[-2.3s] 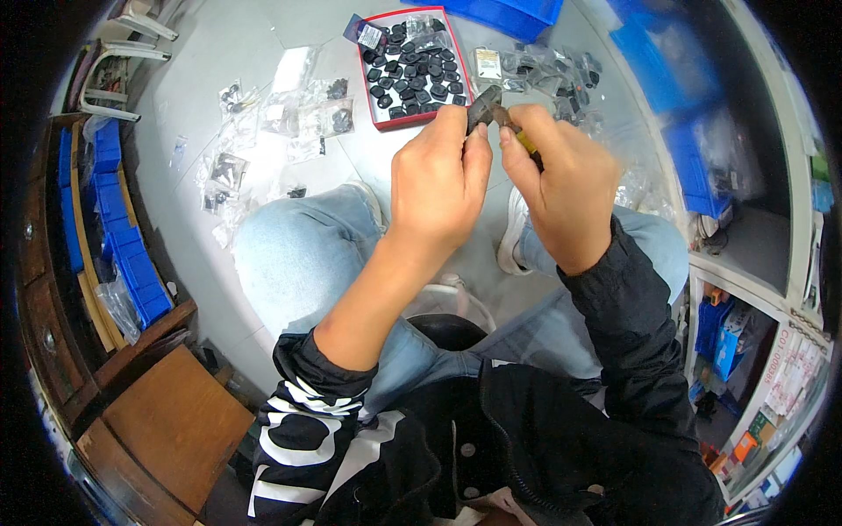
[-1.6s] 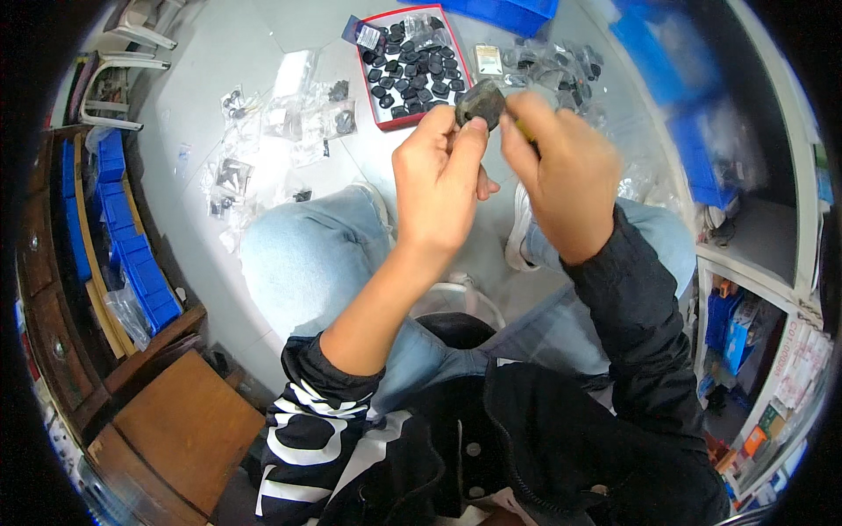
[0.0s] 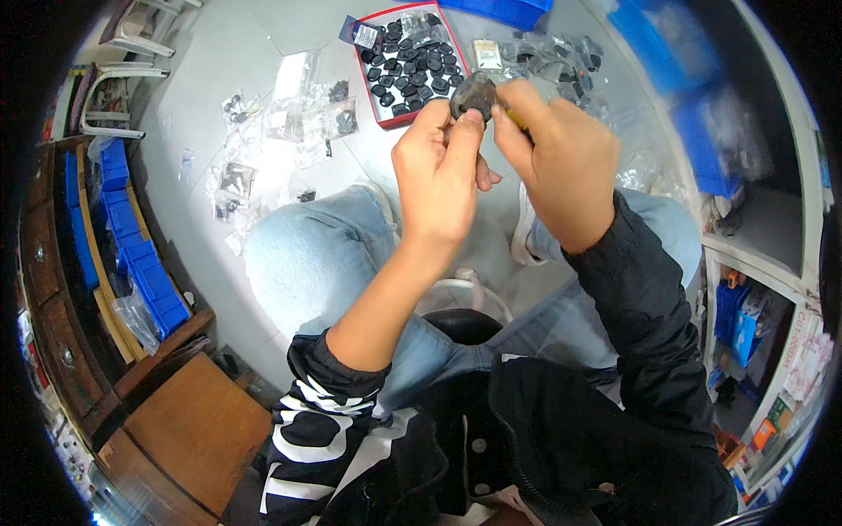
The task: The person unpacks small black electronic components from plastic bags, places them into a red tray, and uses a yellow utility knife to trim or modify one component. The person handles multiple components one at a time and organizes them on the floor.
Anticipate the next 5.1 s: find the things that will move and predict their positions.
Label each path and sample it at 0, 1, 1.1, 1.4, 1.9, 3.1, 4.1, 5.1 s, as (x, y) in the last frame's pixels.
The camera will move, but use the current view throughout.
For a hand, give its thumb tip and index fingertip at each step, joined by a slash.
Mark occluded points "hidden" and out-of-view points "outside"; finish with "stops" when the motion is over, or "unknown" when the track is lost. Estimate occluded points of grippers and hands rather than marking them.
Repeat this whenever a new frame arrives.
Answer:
black key fob shell with loop: (472, 97) (486, 100) (484, 100) (474, 100) (498, 123) (457, 104) (464, 102) (466, 104)
yellow and black utility knife: (518, 121) (534, 112) (532, 112) (518, 125) (571, 171) (533, 137) (515, 127) (510, 110)
left hand: (476, 113)/(481, 130) (480, 118)/(487, 136) (481, 118)/(488, 137) (477, 116)/(486, 129) (487, 123)/(489, 139) (447, 102)/(450, 130) (453, 103)/(458, 119) (448, 97)/(460, 123)
right hand: (502, 118)/(515, 118) (511, 112)/(520, 106) (515, 109)/(525, 104) (503, 119)/(513, 114) (518, 109)/(522, 115) (509, 133)/(518, 127) (513, 133)/(527, 134) (520, 125)/(529, 123)

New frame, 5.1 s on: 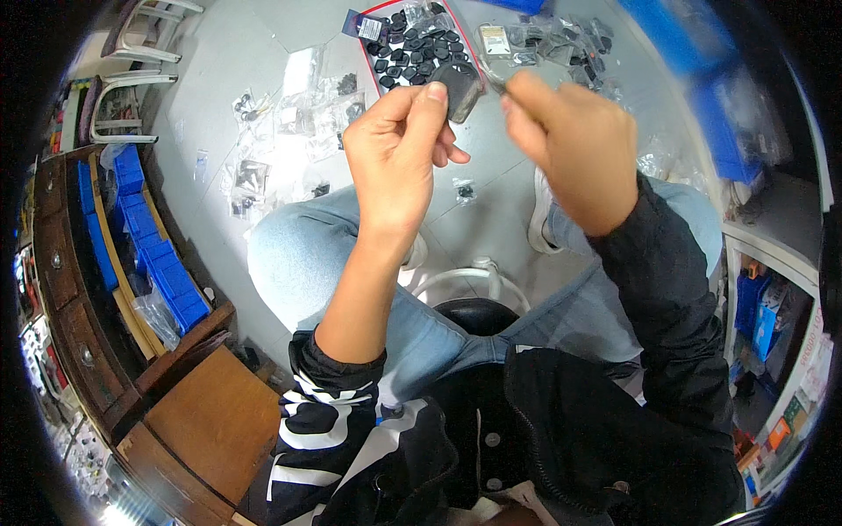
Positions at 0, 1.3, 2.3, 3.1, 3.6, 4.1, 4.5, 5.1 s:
black key fob shell with loop: (458, 89) (452, 93) (459, 101) stops
yellow and black utility knife: (507, 92) (537, 66) (554, 93) (512, 143) (513, 126) (520, 108) (557, 86) (524, 116)
left hand: (437, 84)/(454, 109) (432, 85)/(441, 129) (444, 89)/(453, 131) (438, 91)/(454, 132) (439, 96)/(461, 131) (437, 93)/(462, 123) (439, 93)/(465, 125) (438, 95)/(459, 136)
right hand: (519, 107)/(527, 105) (520, 88)/(531, 83) (531, 91)/(543, 95) (504, 151)/(514, 147) (508, 127)/(517, 119) (512, 120)/(527, 119) (526, 96)/(538, 97) (512, 118)/(522, 111)

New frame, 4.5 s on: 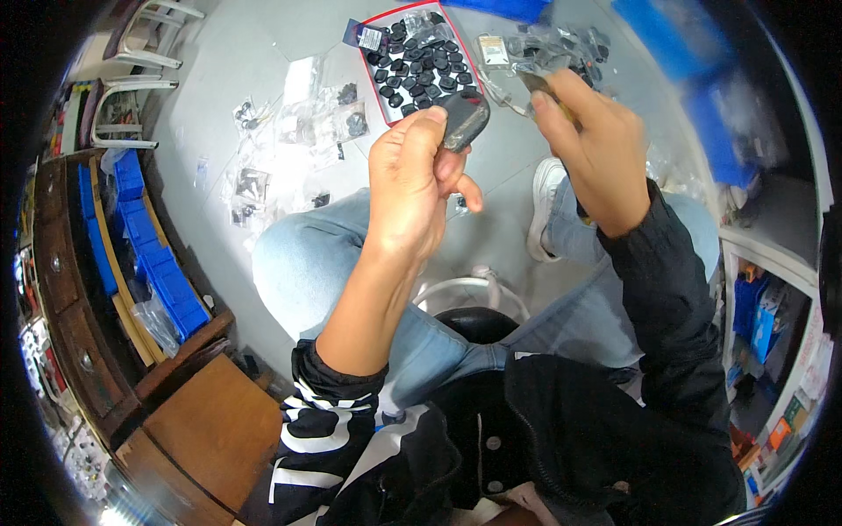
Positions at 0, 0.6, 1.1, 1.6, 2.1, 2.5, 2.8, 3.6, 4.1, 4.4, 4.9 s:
black key fob shell with loop: (463, 120) (466, 120) (471, 124) (477, 133) (475, 130) (474, 130) (473, 133) (473, 106) (464, 108) (505, 201) (471, 178)
yellow and black utility knife: (556, 101) (524, 131) (543, 133) (550, 116) (536, 151) (550, 122) (551, 98) (563, 159) (611, 173) (601, 172) (561, 153)
round black key head: hidden hidden hidden hidden hidden hidden hidden hidden (573, 156) (561, 135) (498, 120)
left hand: (443, 108)/(467, 140) (442, 110)/(462, 150) (442, 110)/(463, 148) (447, 110)/(466, 149) (446, 112)/(468, 159) (446, 111)/(462, 153) (443, 113)/(454, 158) (470, 112)/(473, 96) (451, 107)/(456, 90) (531, 140)/(529, 163) (497, 130)/(499, 147)
right hand: (526, 111)/(538, 112) (513, 133)/(522, 126) (516, 133)/(527, 129) (520, 125)/(532, 118) (515, 133)/(525, 129) (524, 124)/(533, 120) (523, 117)/(539, 114) (497, 129)/(504, 113) (592, 37)/(597, 79) (589, 34)/(599, 81) (574, 40)/(552, 70)

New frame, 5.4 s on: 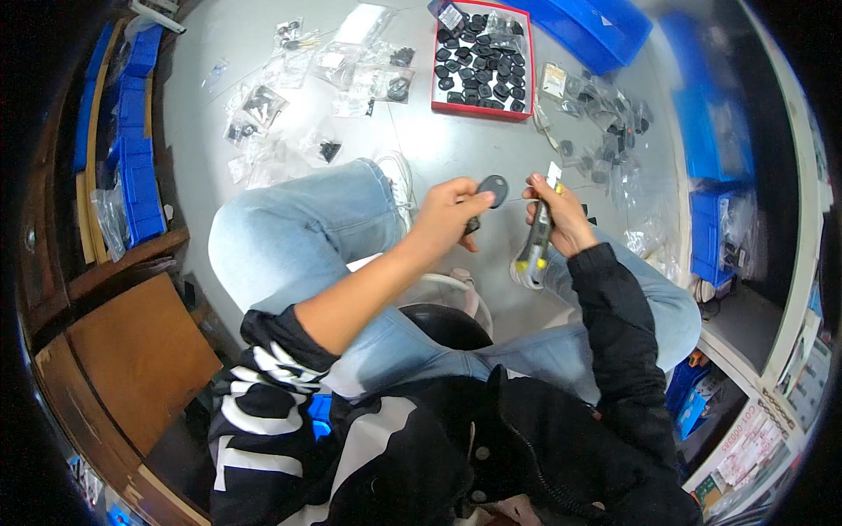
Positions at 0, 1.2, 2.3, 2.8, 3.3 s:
black key fob shell with loop: (470, 224) (441, 142) (482, 190) (476, 193) (478, 200)
yellow and black utility knife: (541, 231) (532, 178) stops
round black key head: (492, 191) hidden hidden hidden (458, 190)
clear plastic bag of black and yellow parts: (274, 168) (274, 168) (297, 191) (286, 197) (273, 205)
left hand: (494, 193)/(490, 206) (423, 154)/(415, 141) (258, 183)/(245, 179) (267, 221)/(263, 221) (337, 103)/(325, 93)
right hand: (536, 178)/(532, 186) (449, 112)/(420, 122) (478, 176)/(471, 177) (471, 178)/(466, 179) (476, 188)/(470, 188)

